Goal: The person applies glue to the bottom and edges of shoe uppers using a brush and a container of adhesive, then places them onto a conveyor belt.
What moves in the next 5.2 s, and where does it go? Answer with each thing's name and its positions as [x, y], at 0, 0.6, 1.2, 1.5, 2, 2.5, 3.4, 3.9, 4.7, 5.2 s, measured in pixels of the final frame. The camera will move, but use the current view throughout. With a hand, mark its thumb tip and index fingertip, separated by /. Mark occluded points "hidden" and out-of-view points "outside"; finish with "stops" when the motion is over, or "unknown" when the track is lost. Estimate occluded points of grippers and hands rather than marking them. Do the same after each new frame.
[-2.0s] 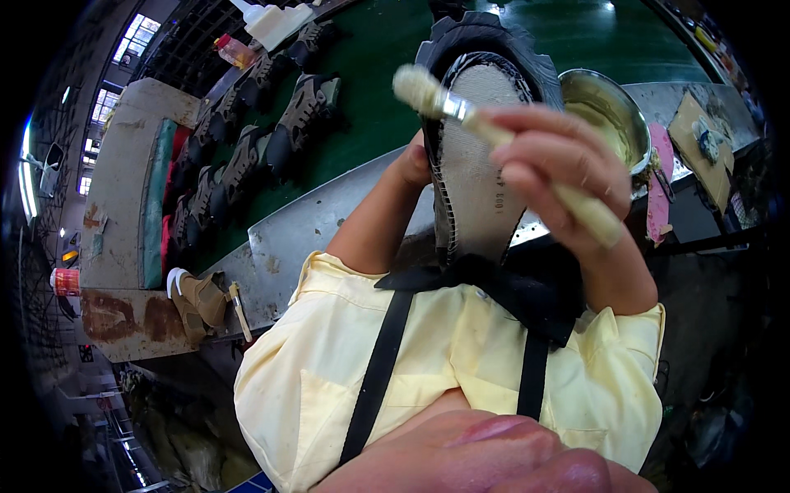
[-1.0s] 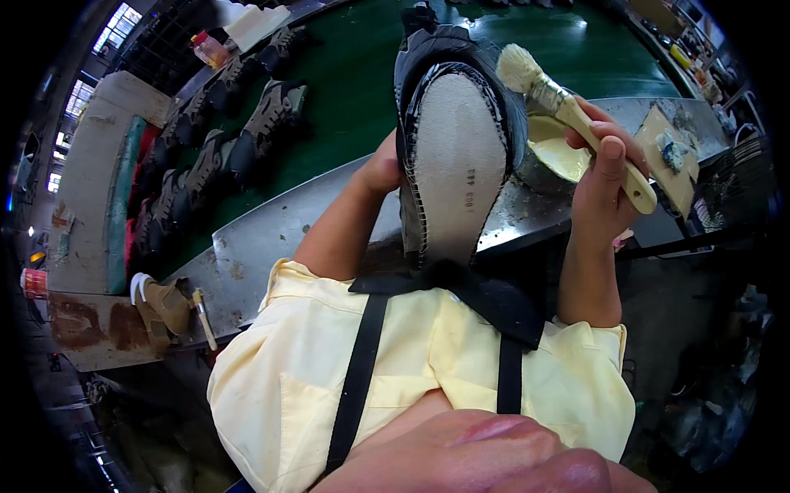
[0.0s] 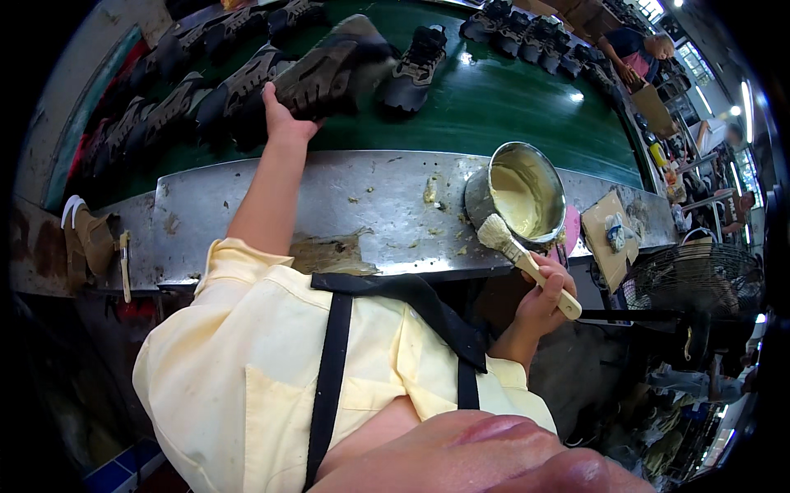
wooden-handled glue brush: [528, 264] [549, 266] [525, 214] [521, 213] [534, 224] [545, 217] [548, 168] [531, 152] [560, 155] [525, 215]
grey and black shoe upper: [416, 68] [416, 68] [429, 78] [434, 81] [441, 79] [380, 62] [431, 183] [434, 186] [445, 186] [447, 188]
left hand: [268, 82]/[297, 85] [358, 61]/[361, 85] [419, 82]/[442, 76] [410, 82]/[443, 77] [406, 88]/[452, 76] [301, 14]/[334, 10] [392, 159]/[438, 157] [394, 172]/[448, 161] [402, 175]/[452, 163] [404, 169]/[453, 155]
right hand: [559, 274]/[543, 268] [576, 273]/[564, 268] [524, 208]/[525, 208] [516, 208]/[518, 210] [533, 219]/[533, 218] [556, 208]/[545, 210] [597, 159]/[562, 156] [569, 136]/[545, 141] [611, 155]/[578, 150] [568, 223]/[542, 223]

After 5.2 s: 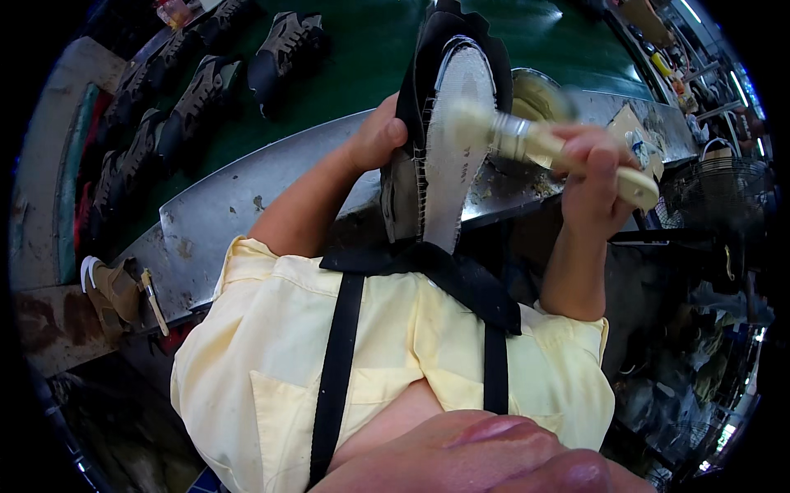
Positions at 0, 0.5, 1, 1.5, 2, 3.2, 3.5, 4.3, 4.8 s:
wooden-handled glue brush: [549, 149] [585, 109] [587, 92] [588, 74] [591, 53] [554, 139] [522, 140] [576, 145] [594, 183]
grey and black shoe upper: [449, 136] [454, 135] [466, 141] [460, 128] [464, 133] [459, 133] [456, 132] [461, 131] [393, 97]
left hand: [395, 125]/[448, 97] [404, 138]/[455, 93] [423, 142]/[471, 101] [404, 96]/[474, 90] [406, 84]/[474, 92] [402, 77]/[474, 87] [457, 92]/[482, 85] [397, 83]/[472, 107] [385, 102]/[379, 69]
right hand: [602, 151]/[570, 155] [618, 111]/[594, 109] [589, 72]/[584, 69] [600, 64]/[590, 58] [596, 50]/[591, 40] [547, 166]/[564, 144] [508, 168]/[524, 144] [596, 167]/[589, 149] [639, 205]/[615, 191]

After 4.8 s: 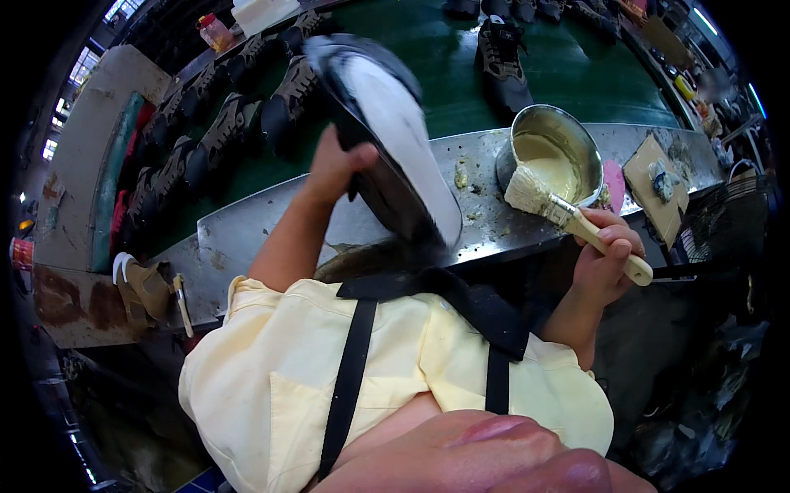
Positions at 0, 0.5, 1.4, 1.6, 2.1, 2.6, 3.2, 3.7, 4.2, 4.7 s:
wooden-handled glue brush: [578, 226] [597, 226] [608, 212] [626, 216] [578, 175] [577, 182] [583, 185] [603, 211] [626, 243] [575, 167]
grey and black shoe upper: [385, 142] [332, 74] [343, 91] [343, 91] [343, 91] [316, 105] [304, 111] [335, 105] stops
grey and black shoe upper: [504, 64] [504, 64] [504, 64] [504, 64] [504, 64] [504, 64] [504, 64] [504, 64] [486, 69] [475, 79]
left hand: [369, 151]/[375, 114] [284, 86]/[306, 80] [415, 58]/[416, 71] [471, 66]/[451, 63] [449, 67]/[447, 75] [376, 71]/[370, 90] [394, 65]/[397, 75] [470, 74]/[467, 81] [478, 85]/[497, 79] [473, 89]/[492, 69]
right hand: [626, 249]/[603, 233] [646, 245]/[626, 230] [651, 217]/[635, 220] [667, 221]/[650, 224] [624, 162]/[606, 176] [623, 172]/[606, 183] [631, 176]/[611, 185] [650, 214]/[631, 217] [668, 260]/[648, 255] [576, 158]/[573, 162]

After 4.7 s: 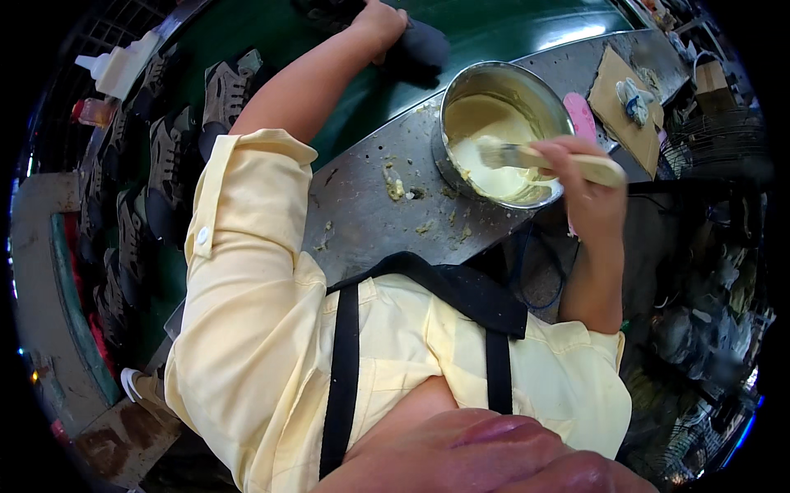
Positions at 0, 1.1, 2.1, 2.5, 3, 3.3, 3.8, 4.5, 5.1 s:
wooden-handled glue brush: [549, 160] [562, 158] [549, 202] [567, 232] [503, 363] [485, 359] [579, 264] [583, 183] [595, 171]
grey and black shoe upper: [380, 33] [309, 206] [399, 211] [391, 218] [407, 214] [401, 207] [391, 211] [414, 210] [424, 192]
left hand: [380, 49]/[397, 16] [208, 204]/[248, 166] [311, 255]/[392, 182] [295, 254]/[382, 203] [313, 260]/[405, 177] [304, 247]/[388, 167] [331, 262]/[381, 205] [369, 257]/[412, 203] [358, 238]/[420, 139]
right hand: [551, 150]/[544, 150] [586, 139]/[571, 146] [615, 168]/[569, 177] [642, 217]/[595, 218] [553, 373]/[515, 343] [521, 369]/[500, 350] [629, 272]/[596, 261] [613, 172]/[592, 153] [623, 160]/[598, 141]

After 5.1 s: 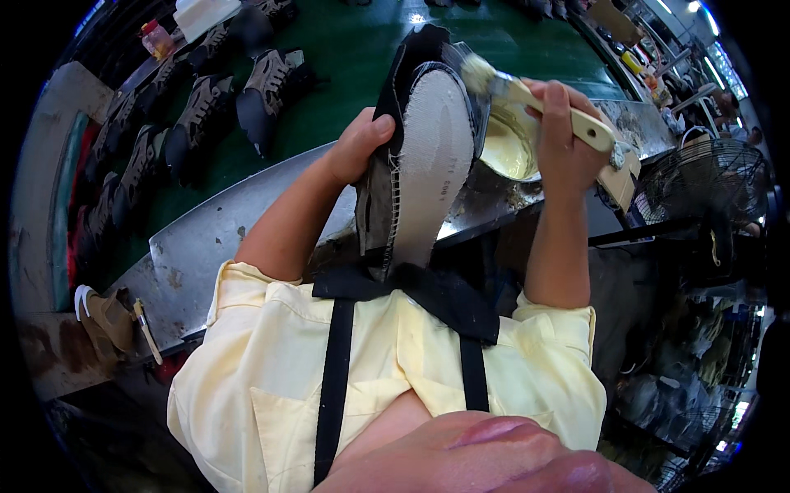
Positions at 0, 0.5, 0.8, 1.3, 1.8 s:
wooden-handled glue brush: [538, 101] [566, 95] [558, 89] [499, 92] [451, 168]
grey and black shoe upper: [425, 150] [433, 164] [429, 162] [426, 157] [423, 150]
left hand: [385, 118]/[431, 106] [389, 118]/[452, 122] [375, 99]/[444, 107] [357, 84]/[439, 97] [355, 92]/[422, 102]
right hand: [552, 87]/[539, 86] [566, 84]/[562, 81] [551, 77]/[554, 73] [504, 102]/[509, 86] [446, 190]/[456, 174]

